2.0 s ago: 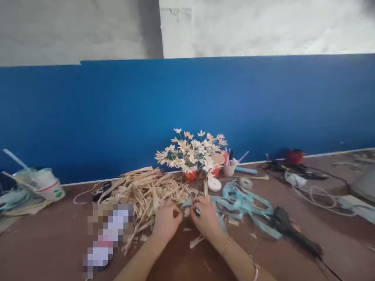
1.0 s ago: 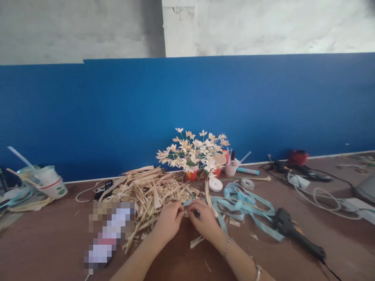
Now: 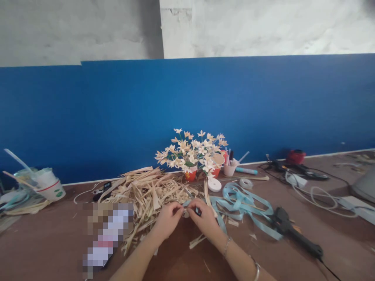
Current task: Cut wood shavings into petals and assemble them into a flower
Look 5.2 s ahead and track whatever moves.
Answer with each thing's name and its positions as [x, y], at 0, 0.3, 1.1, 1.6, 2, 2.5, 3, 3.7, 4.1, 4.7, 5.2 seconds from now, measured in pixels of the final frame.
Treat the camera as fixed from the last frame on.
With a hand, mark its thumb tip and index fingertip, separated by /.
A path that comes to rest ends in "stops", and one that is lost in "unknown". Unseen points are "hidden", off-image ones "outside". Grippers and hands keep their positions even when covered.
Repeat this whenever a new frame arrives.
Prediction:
small wood shaving petal: [185, 208] [186, 208] [185, 211] [184, 209] [185, 208] [186, 212] [185, 211] [203, 198] [195, 201] hidden hidden
left hand: [182, 208]/[184, 214] [184, 212]/[185, 214] [182, 214]/[183, 217] [180, 211]/[182, 215] [182, 211]/[184, 213] [182, 214]/[184, 218] [182, 212]/[184, 214] [183, 218]/[183, 219] [181, 214]/[186, 216] [175, 209]/[179, 209] [152, 211]/[155, 212]
right hand: [191, 209]/[190, 212] [190, 210]/[189, 213] [191, 212]/[188, 215] [194, 208]/[192, 210] [190, 210]/[188, 214] [190, 213]/[189, 218] [190, 211]/[188, 215] [201, 196]/[199, 200] [198, 199]/[196, 205] [195, 204]/[192, 201] [195, 205]/[193, 204]

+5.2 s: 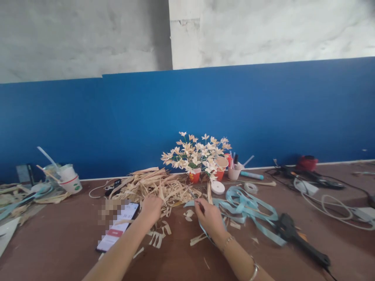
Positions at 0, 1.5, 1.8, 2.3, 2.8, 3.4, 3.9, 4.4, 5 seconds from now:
black-handled scissors: [200, 208] [200, 206] [197, 199] [193, 199] [197, 201] stops
left hand: [157, 208]/[159, 209] [159, 195]/[163, 193] [149, 183]/[153, 182] [144, 176]/[146, 177] unknown
right hand: [197, 204]/[195, 203] [205, 209]/[202, 202] [205, 207]/[201, 198] [203, 208]/[195, 195] [207, 209]/[199, 197] [207, 210]/[200, 199] [208, 210]/[200, 201] [207, 210]/[200, 200] [200, 205]/[196, 195]

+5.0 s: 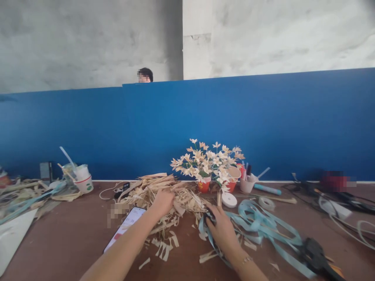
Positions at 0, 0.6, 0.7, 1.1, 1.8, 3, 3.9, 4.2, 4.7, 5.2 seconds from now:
black-handled scissors: [208, 214] [199, 229] [199, 230] [199, 230] [195, 229] [195, 239] [191, 236] [191, 237] [192, 236] [207, 218]
thin wood shaving strip: [175, 195] [176, 206] [176, 208] [179, 215] [187, 220] [177, 214] [176, 211] stops
left hand: [172, 200]/[174, 201] [174, 204]/[175, 209] [176, 209]/[177, 214] [181, 219]/[179, 223] [186, 222]/[184, 222] [177, 213]/[177, 211] [173, 209]/[173, 207] stops
right hand: [211, 218]/[205, 206] [194, 230]/[193, 224] [193, 231]/[192, 226] [191, 230]/[191, 225] [189, 233]/[190, 219] [189, 240]/[190, 231] [189, 242]/[188, 241] [190, 242]/[188, 242] [189, 242]/[189, 242] [210, 225]/[208, 218]

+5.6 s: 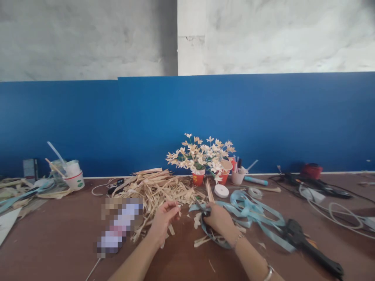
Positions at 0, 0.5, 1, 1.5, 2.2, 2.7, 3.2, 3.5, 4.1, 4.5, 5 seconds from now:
thin wood shaving strip: [178, 208] [184, 215] [186, 217] [186, 218] [182, 210] [186, 215] [185, 220] [185, 217] [187, 221] [186, 231] [188, 216]
left hand: [180, 207]/[178, 205] [185, 214]/[183, 210] [184, 217]/[184, 220] [185, 218]/[185, 222] [171, 206]/[171, 206] [181, 212]/[181, 213] [185, 218]/[183, 223] [184, 216]/[184, 223] [184, 222]/[185, 228] [176, 213]/[178, 218] [187, 217]/[185, 221]
right hand: [208, 218]/[206, 209] [185, 220]/[188, 227] [190, 219]/[189, 224] [188, 219]/[188, 227] [192, 220]/[192, 224] [188, 220]/[191, 226] [184, 223]/[188, 228] [185, 220]/[189, 228] [190, 222]/[189, 225] [188, 229]/[190, 231] [188, 215]/[190, 218]

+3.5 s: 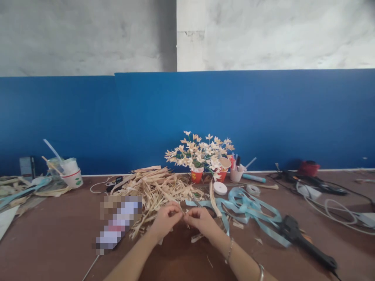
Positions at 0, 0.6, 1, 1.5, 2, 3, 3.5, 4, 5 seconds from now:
thin wood shaving strip: [183, 214] [185, 218] [184, 228] [187, 213] [186, 219] [183, 214] [186, 218] [184, 214] [184, 212]
left hand: [182, 213]/[182, 220] [182, 219]/[184, 225] [175, 210]/[176, 215] [186, 214]/[184, 218] [188, 215]/[187, 223] [181, 217]/[183, 220] [181, 222]/[188, 222] [181, 217]/[184, 218] [182, 213]/[185, 215]
right hand: [184, 217]/[187, 225] [188, 219]/[188, 222] [187, 226]/[188, 228] [186, 212]/[188, 215] [191, 205]/[194, 211] [187, 214]/[185, 218] [186, 216]/[187, 224] [189, 218]/[184, 218] [185, 213]/[185, 218]

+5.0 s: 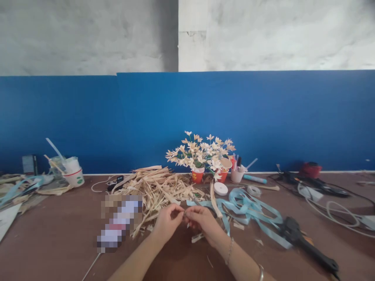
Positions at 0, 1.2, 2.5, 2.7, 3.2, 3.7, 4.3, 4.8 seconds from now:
left hand: [182, 213]/[185, 215] [177, 216]/[179, 217] [179, 214]/[178, 218] [176, 214]/[175, 217] [179, 218]/[176, 218] [179, 221]/[177, 221] [180, 212]/[178, 216] [185, 213]/[183, 216]
right hand: [185, 213]/[186, 218] [189, 218]/[182, 208] [188, 215]/[187, 220] [189, 213]/[189, 218] [186, 218]/[182, 211] [190, 220]/[186, 220] [189, 214]/[188, 218] [189, 216]/[187, 220]

